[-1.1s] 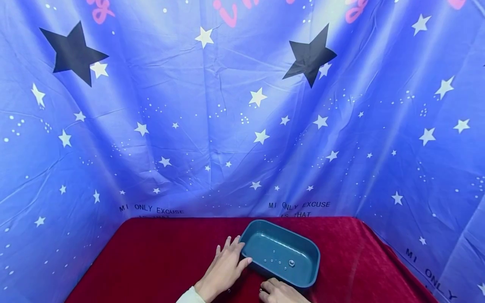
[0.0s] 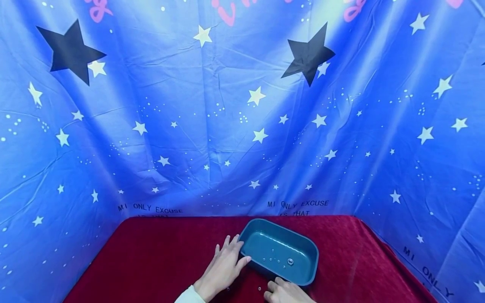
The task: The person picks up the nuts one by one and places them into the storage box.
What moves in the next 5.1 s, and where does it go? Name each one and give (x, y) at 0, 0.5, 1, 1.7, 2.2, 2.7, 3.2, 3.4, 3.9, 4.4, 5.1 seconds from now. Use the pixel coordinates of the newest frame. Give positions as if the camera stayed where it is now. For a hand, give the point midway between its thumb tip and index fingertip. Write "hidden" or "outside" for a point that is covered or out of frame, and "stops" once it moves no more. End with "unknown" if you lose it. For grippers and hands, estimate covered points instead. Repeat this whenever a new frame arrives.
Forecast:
right hand: outside outside outside (277, 273) (274, 255) (271, 255) (270, 257) (271, 259) (272, 261) (267, 259) (257, 270)

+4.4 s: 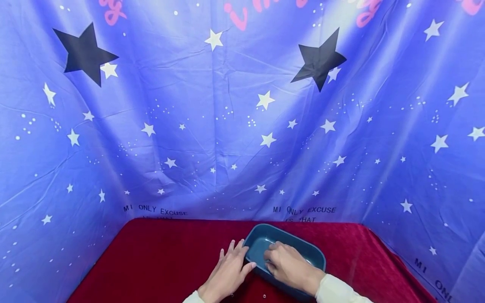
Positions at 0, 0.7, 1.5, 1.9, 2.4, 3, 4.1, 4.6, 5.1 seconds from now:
right hand: (273, 265) (262, 277) outside outside outside (280, 278) (300, 274) (290, 267) (265, 282)

